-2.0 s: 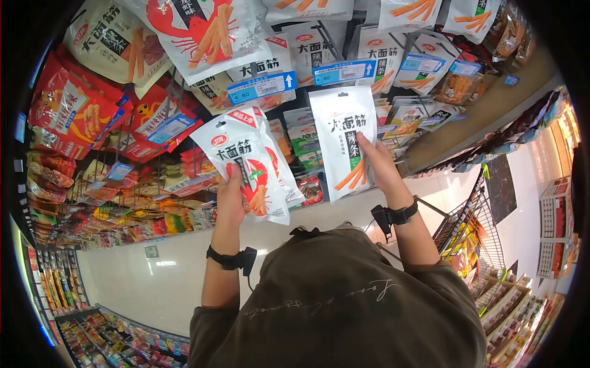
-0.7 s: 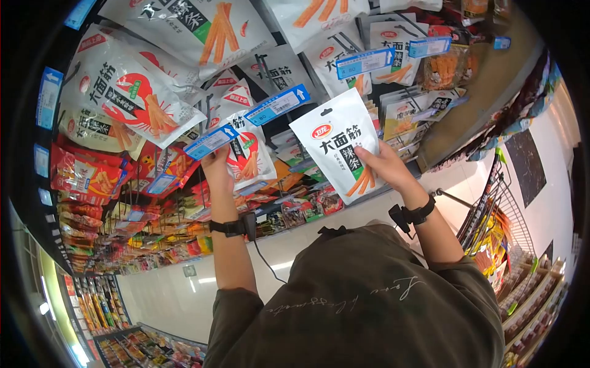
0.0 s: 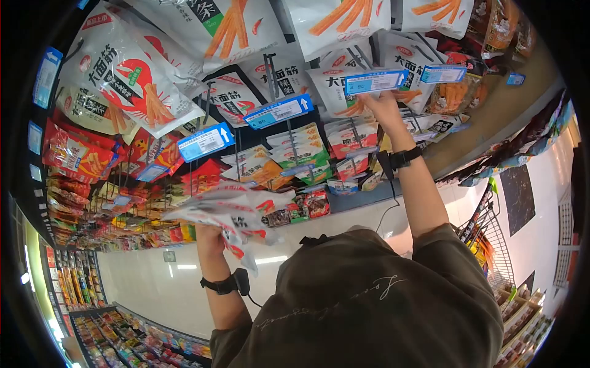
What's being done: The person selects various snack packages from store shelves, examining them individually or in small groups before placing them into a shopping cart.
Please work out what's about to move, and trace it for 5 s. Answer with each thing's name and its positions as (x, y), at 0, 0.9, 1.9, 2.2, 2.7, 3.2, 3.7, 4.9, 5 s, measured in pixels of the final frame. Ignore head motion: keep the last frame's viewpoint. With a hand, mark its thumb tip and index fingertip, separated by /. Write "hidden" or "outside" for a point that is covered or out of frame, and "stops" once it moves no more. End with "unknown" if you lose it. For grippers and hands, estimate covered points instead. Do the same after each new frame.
white spicy-strip snack bags: (343, 92) (381, 123) (427, 292) (436, 319) (467, 310) (488, 302) (483, 298) stops
white snack bags with red lobster print: (230, 213) (226, 227) (308, 213) (338, 231) (413, 257) (462, 259) (471, 279) (462, 261) (462, 260)
left hand: (221, 223)/(213, 198) (207, 225)/(207, 209) (291, 227)/(301, 217) (330, 251)/(341, 239) (420, 287)/(425, 275) (477, 288)/(479, 283) (491, 304)/(492, 301) (480, 286)/(482, 273) (481, 284)/(482, 275)
right hand: (359, 93)/(362, 82) (378, 124)/(375, 112) (421, 323)/(424, 314) (434, 345)/(437, 337) (477, 333)/(477, 325) (502, 320)/(493, 325) (491, 323)/(490, 308) (476, 324)/(482, 304) (478, 320)/(483, 302)

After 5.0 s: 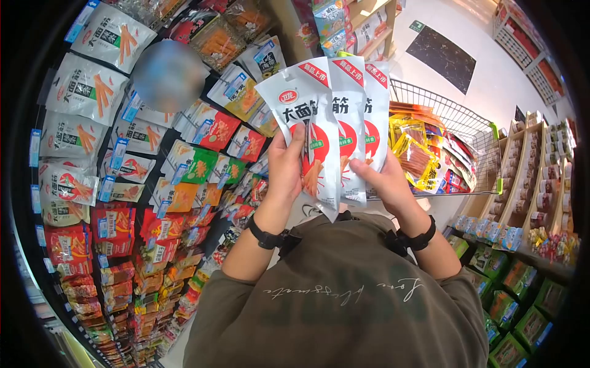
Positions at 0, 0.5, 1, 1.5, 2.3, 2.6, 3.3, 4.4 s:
white snack bags with red lobster print: (327, 131) (379, 105) (330, 133) (400, 148) (458, 162) stops
shopping cart with green corners: (436, 145) (436, 145) (436, 145) (436, 145) (436, 145) (436, 145) (436, 145) (397, 117)
left hand: (299, 126)/(305, 119) (221, 128)/(242, 119) (314, 126)/(312, 112) (344, 136)/(341, 136) (297, 174)/(297, 173) (239, 116)/(237, 116) (224, 49)/(213, 46) (219, 58)/(199, 57)
right hand: (355, 160)/(356, 141) (393, 133)/(393, 117) (359, 149)/(360, 127) (414, 169)/(407, 156) (433, 169)/(424, 167) (396, 155)/(389, 153) (343, 121)/(339, 121) (319, 142)/(316, 127)

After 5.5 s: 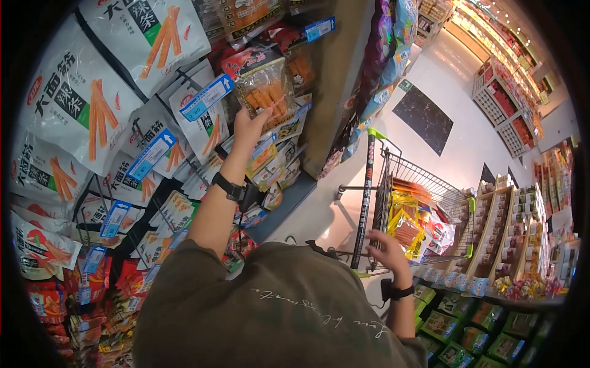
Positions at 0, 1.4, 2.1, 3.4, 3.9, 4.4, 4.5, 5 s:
shopping cart with green corners: (415, 213) (426, 223) stops
clear snack packet with red and black top: (263, 87) (390, 176) (412, 167) (364, 165) (385, 176) (404, 188) (423, 198) (465, 231)
clear snack packet with red and black top: hidden (260, 75) (336, 148) (384, 126) (336, 164) (338, 159) (344, 160) (363, 170)
clear snack packet with red and black top: hidden hidden (377, 154) (355, 168) (346, 167) (341, 162) (346, 163) (364, 173)
left hand: (270, 109)/(264, 102) (260, 94)/(247, 92) (323, 152)/(326, 136) (352, 182)/(359, 170) (351, 197)/(362, 179) (342, 187)/(349, 176) (328, 179)/(338, 179) (344, 180)/(351, 173)
right hand: (369, 250)/(369, 238) (380, 211)/(395, 187) (392, 204)/(405, 178) (382, 205)/(403, 174) (371, 209)/(384, 182) (386, 213)/(391, 190) (404, 213)/(406, 196) (470, 246)/(458, 239)

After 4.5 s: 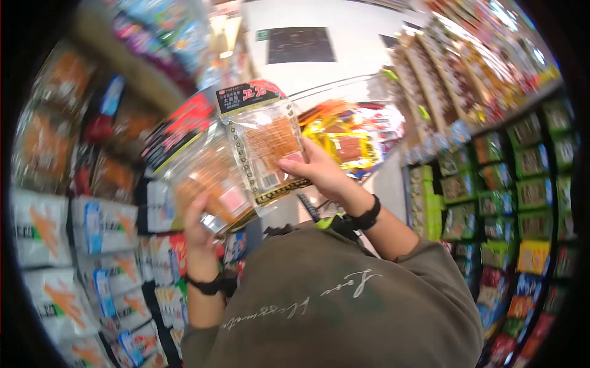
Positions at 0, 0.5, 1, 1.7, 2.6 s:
clear snack packet with red and black top: (265, 143) (390, 106) (358, 127) hidden hidden
clear snack packet with red and black top: (201, 170) (220, 162) (249, 163) (335, 122) hidden
clear snack packet with red and black top: (205, 170) (224, 163) (252, 163) (208, 161) (230, 173)
left hand: (201, 196)/(213, 186) (209, 188)/(217, 173) (257, 185)/(253, 166) (220, 188)/(215, 168) (229, 208)/(246, 203)
right hand: (283, 161)/(281, 140) (408, 113)/(392, 117) (270, 201)/(269, 169) (346, 137)/(346, 130) (232, 199)/(222, 181)

